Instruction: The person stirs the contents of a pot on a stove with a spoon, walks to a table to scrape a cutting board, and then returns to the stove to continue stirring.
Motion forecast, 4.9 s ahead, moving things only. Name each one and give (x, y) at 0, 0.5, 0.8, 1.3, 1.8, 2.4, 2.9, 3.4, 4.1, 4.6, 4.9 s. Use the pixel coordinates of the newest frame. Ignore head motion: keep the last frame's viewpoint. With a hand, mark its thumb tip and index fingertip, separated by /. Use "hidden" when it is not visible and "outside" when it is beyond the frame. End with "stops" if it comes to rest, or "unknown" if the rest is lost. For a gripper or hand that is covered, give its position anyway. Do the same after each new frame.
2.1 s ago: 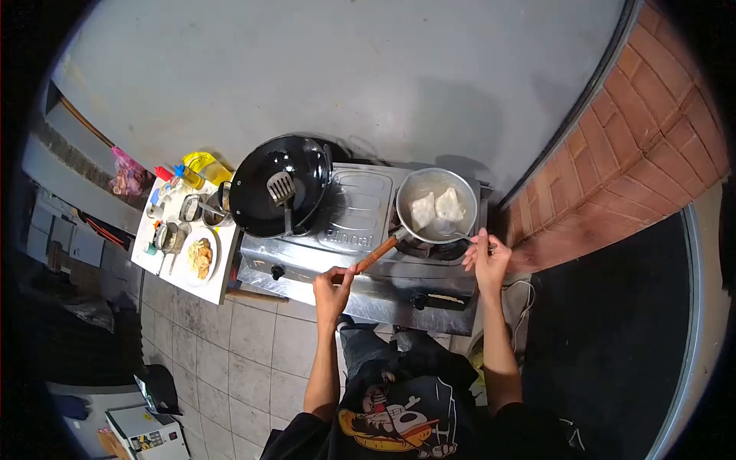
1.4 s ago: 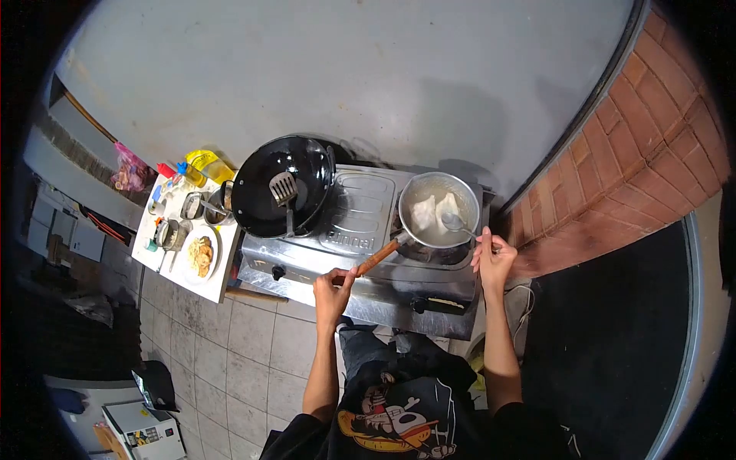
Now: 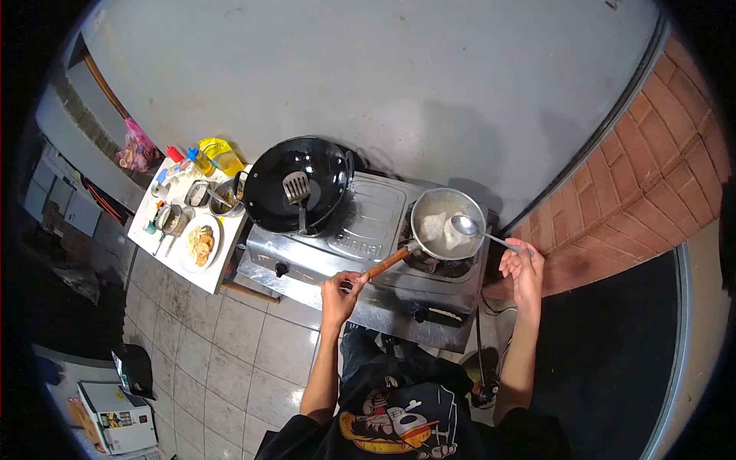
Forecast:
metal spoon: (482, 233) (477, 238) (476, 240) (481, 240) (479, 242) (480, 243) (474, 241) (452, 239) (460, 237) (468, 239) (467, 241)
left hand: (366, 277)/(357, 276) (365, 275)/(358, 275) (364, 275)/(360, 275) (364, 276)/(360, 276) (364, 276)/(360, 276) (365, 276)/(360, 276) (366, 276)/(361, 274) (365, 276)/(361, 275) (355, 270)/(353, 263) outside outside
right hand: (524, 241)/(509, 242) (513, 243)/(499, 244) (506, 244)/(494, 244) (508, 248)/(496, 248) (505, 250)/(491, 249) (504, 252)/(492, 255) (500, 250)/(488, 254) (486, 242)/(477, 247) (493, 246)/(484, 250) (503, 249)/(492, 251) (501, 249)/(491, 253)

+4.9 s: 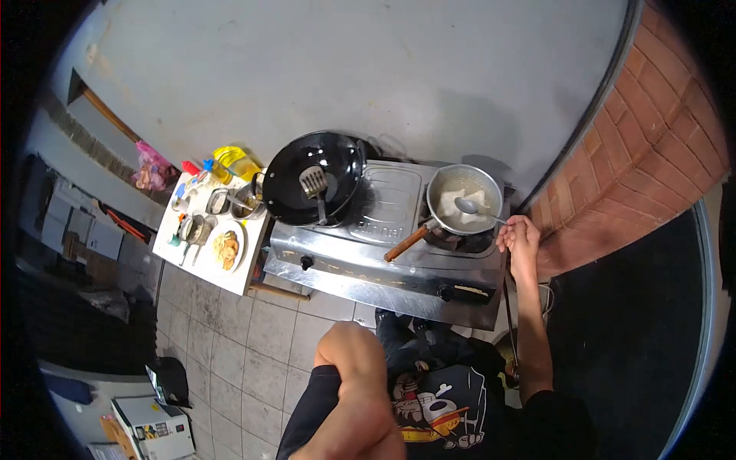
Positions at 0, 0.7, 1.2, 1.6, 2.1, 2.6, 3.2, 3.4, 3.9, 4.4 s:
metal spoon: (483, 213) (492, 214) (498, 210) (502, 206) (504, 210) (493, 208) (492, 211) (497, 208) (484, 204) (474, 206)
left hand: outside outside outside outside outside (356, 293)/(353, 299) (387, 250)/(384, 248) (391, 252)/(387, 250) (391, 257)/(384, 255) (390, 258)/(382, 256)
right hand: (518, 218)/(508, 222) (526, 219)/(515, 224) (529, 217)/(518, 220) (534, 214)/(522, 215) (533, 214)/(522, 214) (520, 212)/(511, 216) (518, 218)/(510, 223) (522, 215)/(514, 220) (515, 212)/(506, 218) (502, 210)/(492, 214)

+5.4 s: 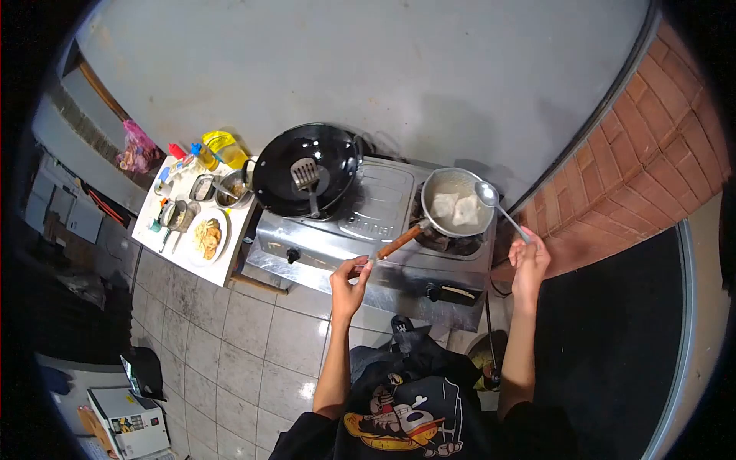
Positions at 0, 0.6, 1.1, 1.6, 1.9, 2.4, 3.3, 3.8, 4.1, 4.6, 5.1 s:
metal spoon: (501, 209) (353, 231) (207, 227) (185, 179) (206, 186) (205, 245) (211, 291) (208, 351) (246, 409) outside outside
left hand: (371, 264)/(366, 258) (259, 314)/(263, 307) (204, 306)/(208, 302) (181, 249)/(186, 246) (195, 239)/(202, 239) (190, 260)/(197, 257) (189, 281)/(198, 281) (198, 284)/(209, 287) (230, 358)/(235, 356) outside outside
right hand: (529, 237)/(521, 228) (367, 275)/(364, 256) (216, 253)/(218, 244) (186, 211)/(188, 202) (202, 218)/(205, 215) (197, 269)/(199, 269) (205, 304)/(201, 302) (199, 355)/(197, 350) (232, 410)/(231, 404) outside outside

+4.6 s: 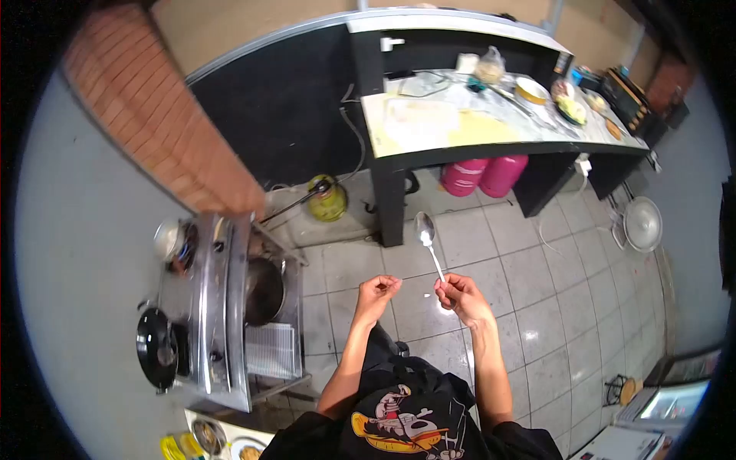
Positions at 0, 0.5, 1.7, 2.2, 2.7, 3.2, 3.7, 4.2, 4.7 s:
metal spoon: (432, 250) (457, 165) (445, 101) (453, 111) (446, 98) (384, 98) (298, 126) (229, 188) (172, 203)
left hand: (400, 284)/(396, 287) (430, 192)/(428, 194) (426, 119)/(428, 123) (435, 120)/(433, 123) (438, 115)/(432, 114) (375, 148)/(377, 150) (302, 219)/(304, 221) (252, 261)/(255, 262) (182, 273)/(186, 279)
right hand: (442, 283)/(438, 287) (471, 190)/(469, 193) (463, 107)/(465, 110) (470, 114)/(471, 113) (465, 103)/(465, 105) (404, 99)/(407, 107) (320, 126)/(319, 134) (244, 164)/(245, 171) (176, 185)/(182, 192)

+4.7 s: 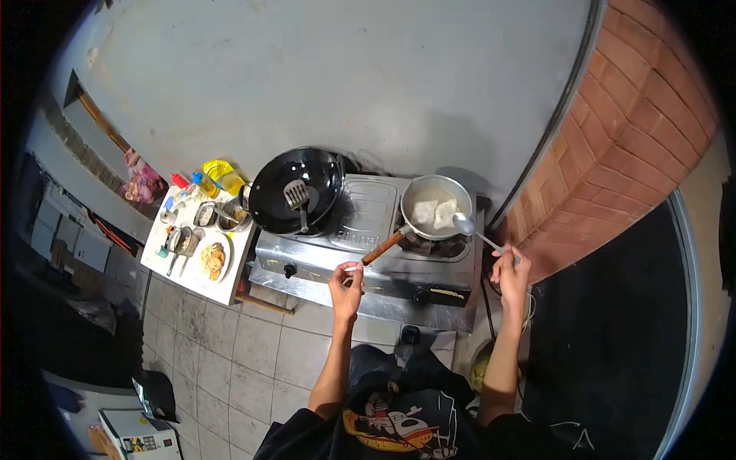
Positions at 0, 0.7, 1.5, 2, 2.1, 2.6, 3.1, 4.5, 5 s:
metal spoon: (480, 235) (455, 215) (445, 220) (444, 217) (445, 216) (448, 214) (468, 206) (463, 207) (457, 217)
right hand: (508, 244)/(496, 254) (473, 215)/(471, 224) (463, 214)/(457, 227) (461, 214)/(454, 225) (463, 212)/(455, 223) (468, 213)/(460, 223) (483, 210)/(485, 220) (485, 199)/(487, 213) (477, 206)/(474, 221)

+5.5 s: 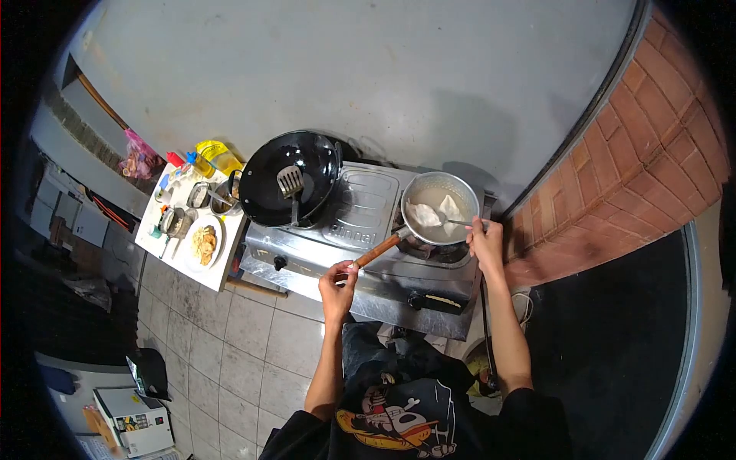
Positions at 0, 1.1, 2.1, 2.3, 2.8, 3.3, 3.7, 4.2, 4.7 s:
metal spoon: (455, 221) (449, 222) (460, 217) (467, 207) (450, 210) (455, 214) (457, 213) (462, 211) (481, 198)
right hand: (475, 216)/(468, 228) (468, 217)/(461, 226) (480, 217)/(473, 227) (485, 207)/(482, 221) (478, 205)/(470, 218) (483, 209)/(473, 220) (485, 210)/(476, 220) (489, 209)/(480, 220) (509, 205)/(502, 219)

